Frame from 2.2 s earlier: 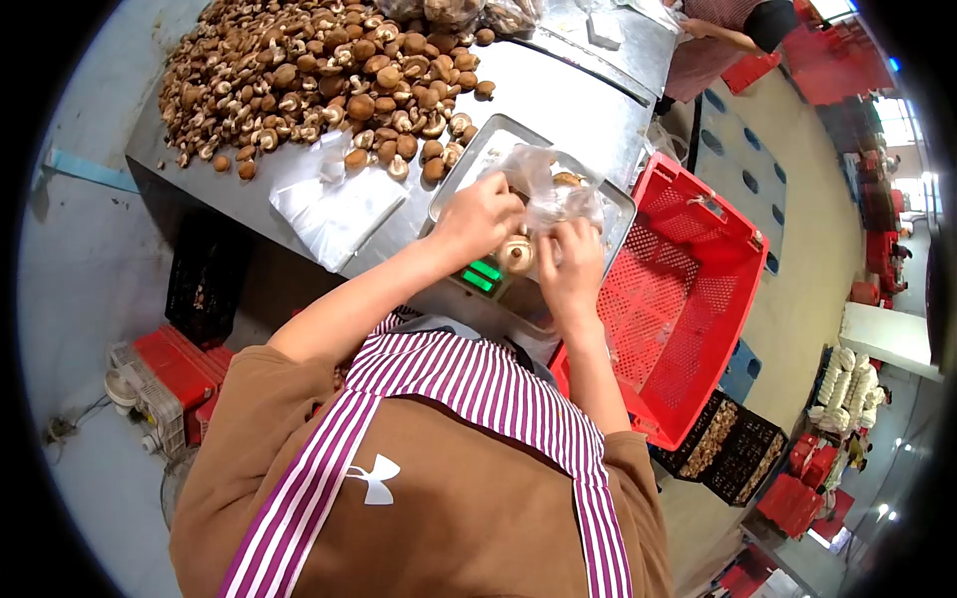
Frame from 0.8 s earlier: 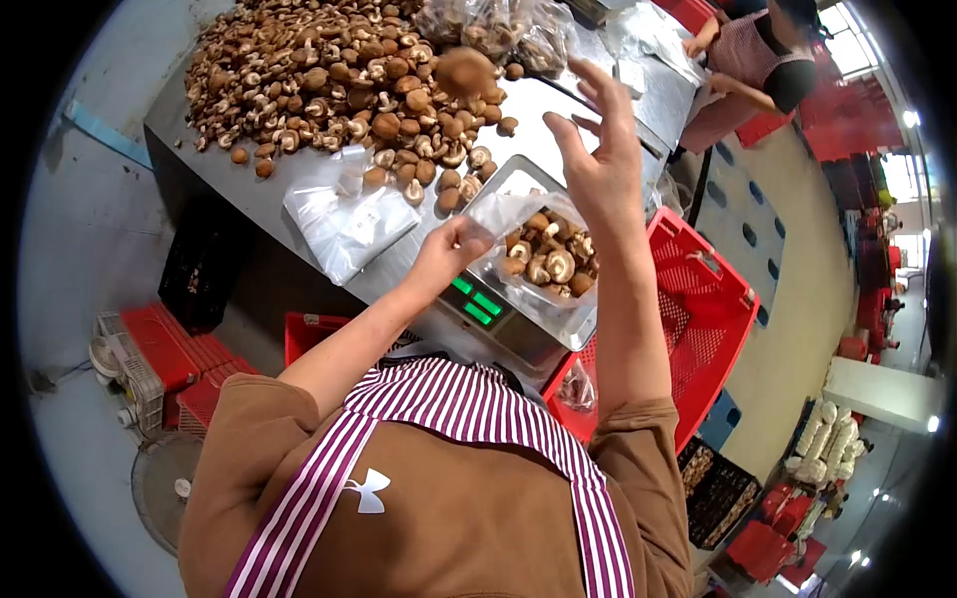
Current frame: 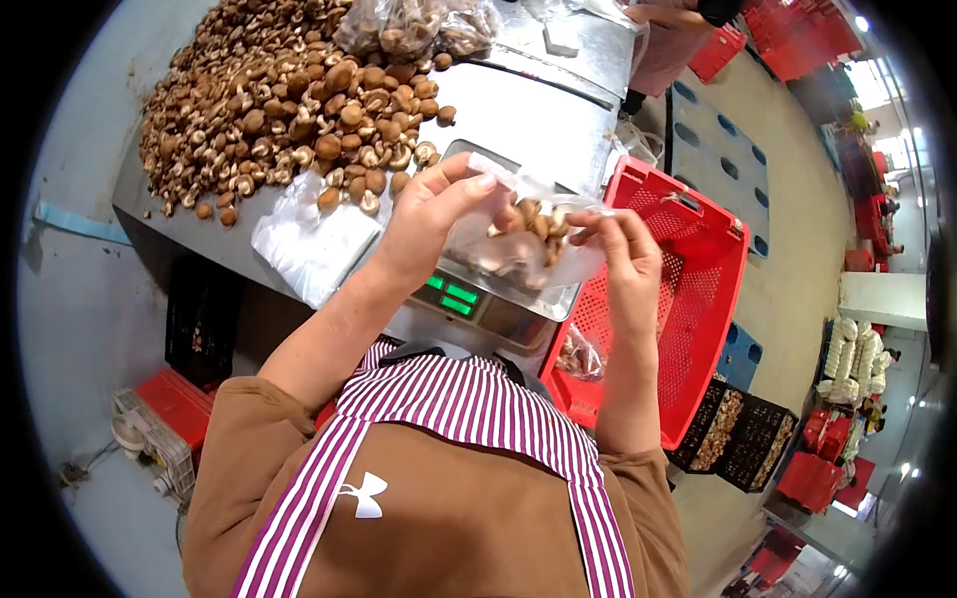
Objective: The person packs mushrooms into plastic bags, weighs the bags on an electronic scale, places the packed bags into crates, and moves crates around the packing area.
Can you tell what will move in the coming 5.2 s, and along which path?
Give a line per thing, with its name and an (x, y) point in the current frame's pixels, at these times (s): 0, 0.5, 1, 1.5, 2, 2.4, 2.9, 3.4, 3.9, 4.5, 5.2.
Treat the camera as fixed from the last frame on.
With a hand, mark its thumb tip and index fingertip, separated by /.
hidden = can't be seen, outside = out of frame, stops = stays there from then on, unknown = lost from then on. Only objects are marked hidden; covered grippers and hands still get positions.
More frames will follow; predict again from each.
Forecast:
clear plastic bag of mushrooms: (520, 239) (509, 248) (501, 236) (504, 232) (602, 258) (632, 306) (588, 306) (492, 238) stops
clear plastic bag of mushrooms: (579, 354) (579, 354) (579, 354) (579, 354) (579, 354) (579, 354) (579, 354) (579, 354) (578, 355) (575, 354) (567, 216)
left hand: (485, 188)/(504, 194) (503, 219)/(511, 221) (473, 172)/(477, 180) (473, 152)/(482, 156) (600, 316)/(627, 289) (475, 243)/(481, 231) (508, 259)/(515, 250) (423, 222)/(430, 209) (412, 229)/(421, 220) (430, 225)/(438, 220) (477, 195)/(486, 141)
right hand: (603, 223)/(586, 227) (548, 233)/(539, 224) (547, 259)/(534, 250) (516, 297)/(522, 285) (631, 264)/(635, 244) (663, 311)/(660, 300) (645, 304)/(645, 289) (573, 271)/(578, 259) (586, 349)/(593, 346) (592, 350)/(597, 345) (609, 268)/(616, 248)

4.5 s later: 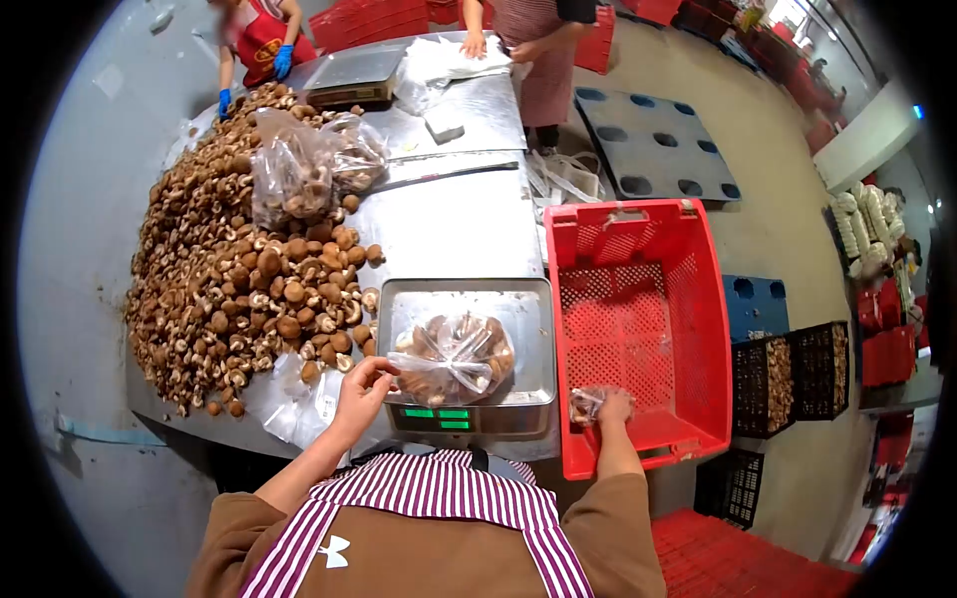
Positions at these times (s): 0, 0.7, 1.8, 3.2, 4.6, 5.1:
clear plastic bag of mushrooms: (597, 405) (491, 325) (440, 303) (420, 300) stops
red plastic crate: (636, 332) (636, 332) (623, 362) (696, 343) (772, 294) (745, 195)
left hand: (388, 377)/(393, 369) (397, 353)/(381, 303) (419, 332)/(396, 298) (663, 408)/(659, 390) (766, 304)/(763, 300) (747, 199)/(744, 199)
right hand: (608, 396)/(611, 389) (538, 363)/(534, 345) (663, 458)/(661, 455) (737, 469)/(743, 453) (821, 348)/(819, 345) (807, 222)/(808, 218)

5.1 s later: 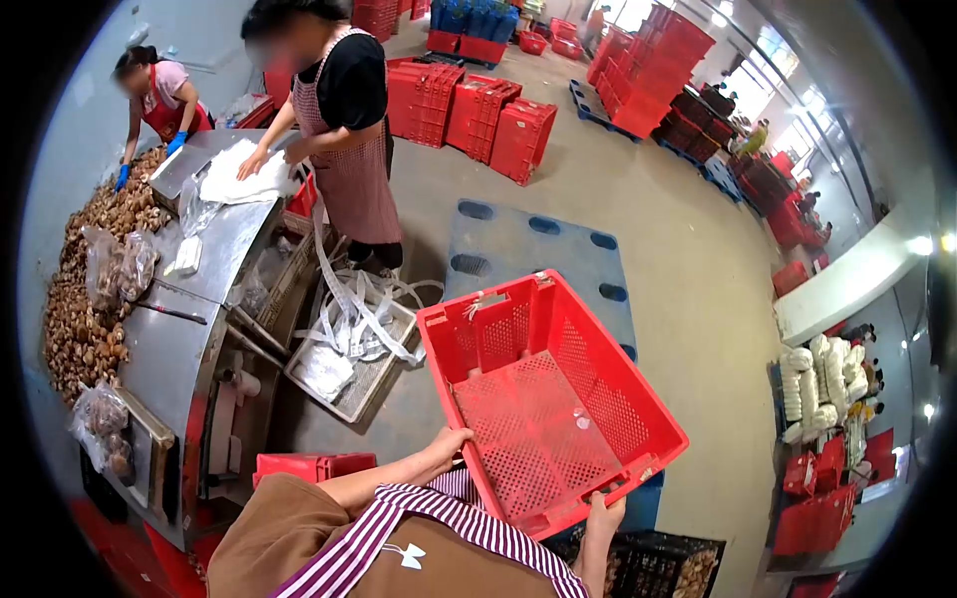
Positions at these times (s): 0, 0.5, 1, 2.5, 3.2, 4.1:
red plastic crate: (544, 404) (601, 288) (642, 272) hidden (574, 184) (506, 256)
left hand: (472, 437)/(475, 433) (544, 307)/(541, 319) (477, 237)/(476, 242) (529, 233)/(526, 238) (591, 332)/(591, 331) (497, 483)/(490, 488)
right hand: (596, 495)/(613, 482) (649, 337)/(653, 332) (661, 271)/(659, 274) (583, 142)/(583, 148) (570, 151)/(571, 159) (503, 232)/(503, 240)

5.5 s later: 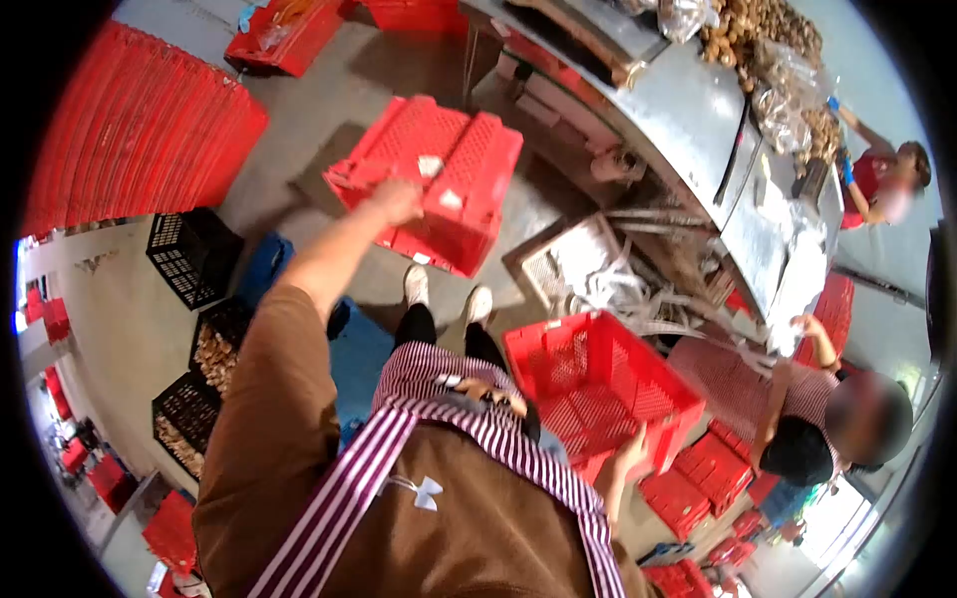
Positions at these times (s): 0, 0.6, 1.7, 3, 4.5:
red plastic crate: (601, 392) (539, 262) (449, 143) hidden hidden
red plastic crate: (426, 179) (269, 232) (187, 299) (467, 162) (463, 123)
left hand: (417, 215)/(413, 199) (207, 204)/(205, 205) (69, 397)/(83, 390) (295, 151)/(289, 128) (297, 72)/(303, 55)
right hand: (644, 424)/(634, 431) (599, 288)/(598, 288) (411, 268)/(422, 266) (623, 298)/(633, 291) (528, 268)/(521, 275)

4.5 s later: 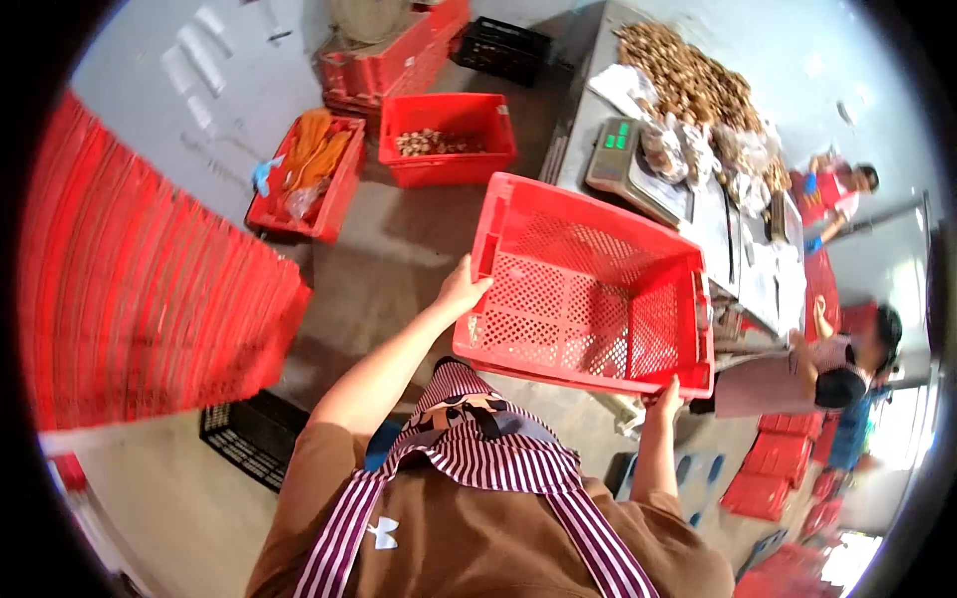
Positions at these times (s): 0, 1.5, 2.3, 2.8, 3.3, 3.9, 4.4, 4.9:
red plastic crate: (586, 292) (586, 287) (593, 313) (604, 302) (599, 300) (610, 281) stops
left hand: (490, 278)/(475, 257) (475, 136)/(477, 142) (483, 96)/(480, 101) (557, 100)/(556, 106) (577, 112)/(573, 114) (579, 135)/(577, 132) stops
right hand: (677, 375)/(670, 381) (590, 348)/(596, 368) (577, 377)/(580, 391) (575, 342)/(575, 369) (527, 318)/(528, 346) (527, 323)/(528, 343) stops

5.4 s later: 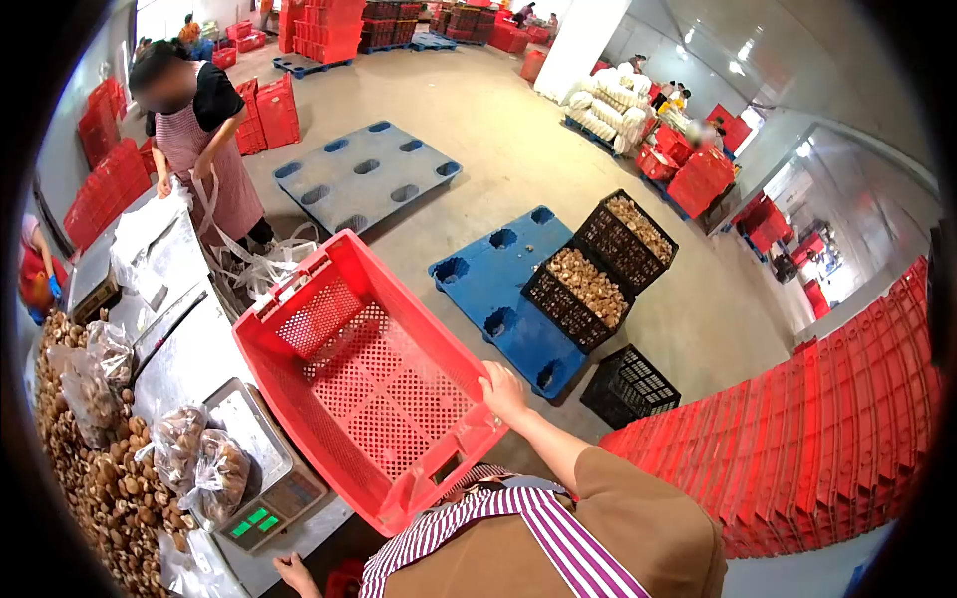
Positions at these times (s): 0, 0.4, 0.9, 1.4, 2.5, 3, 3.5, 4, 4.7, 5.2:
clear plastic bag of mushrooms: (176, 446) (176, 446) (176, 446) (176, 446) (176, 446) (176, 446) (176, 446) (176, 446) (180, 450) (97, 518)
red plastic crate: (368, 381) (375, 383) (395, 411) (385, 461) (347, 430) (257, 364) (318, 427) (309, 428) (295, 419) (242, 442)
left hand: (293, 553)/(286, 558) (288, 552)/(282, 558) (288, 550)/(280, 553) outside unknown
right hand: (482, 379)/(485, 363) (478, 378)/(483, 361) (505, 409)/(512, 389) (450, 455)/(445, 443) (488, 482)/(486, 472) (430, 489)/(426, 480) (389, 484)/(382, 474) (339, 486)/(331, 476) (330, 471)/(322, 467) (227, 488)/(212, 475)

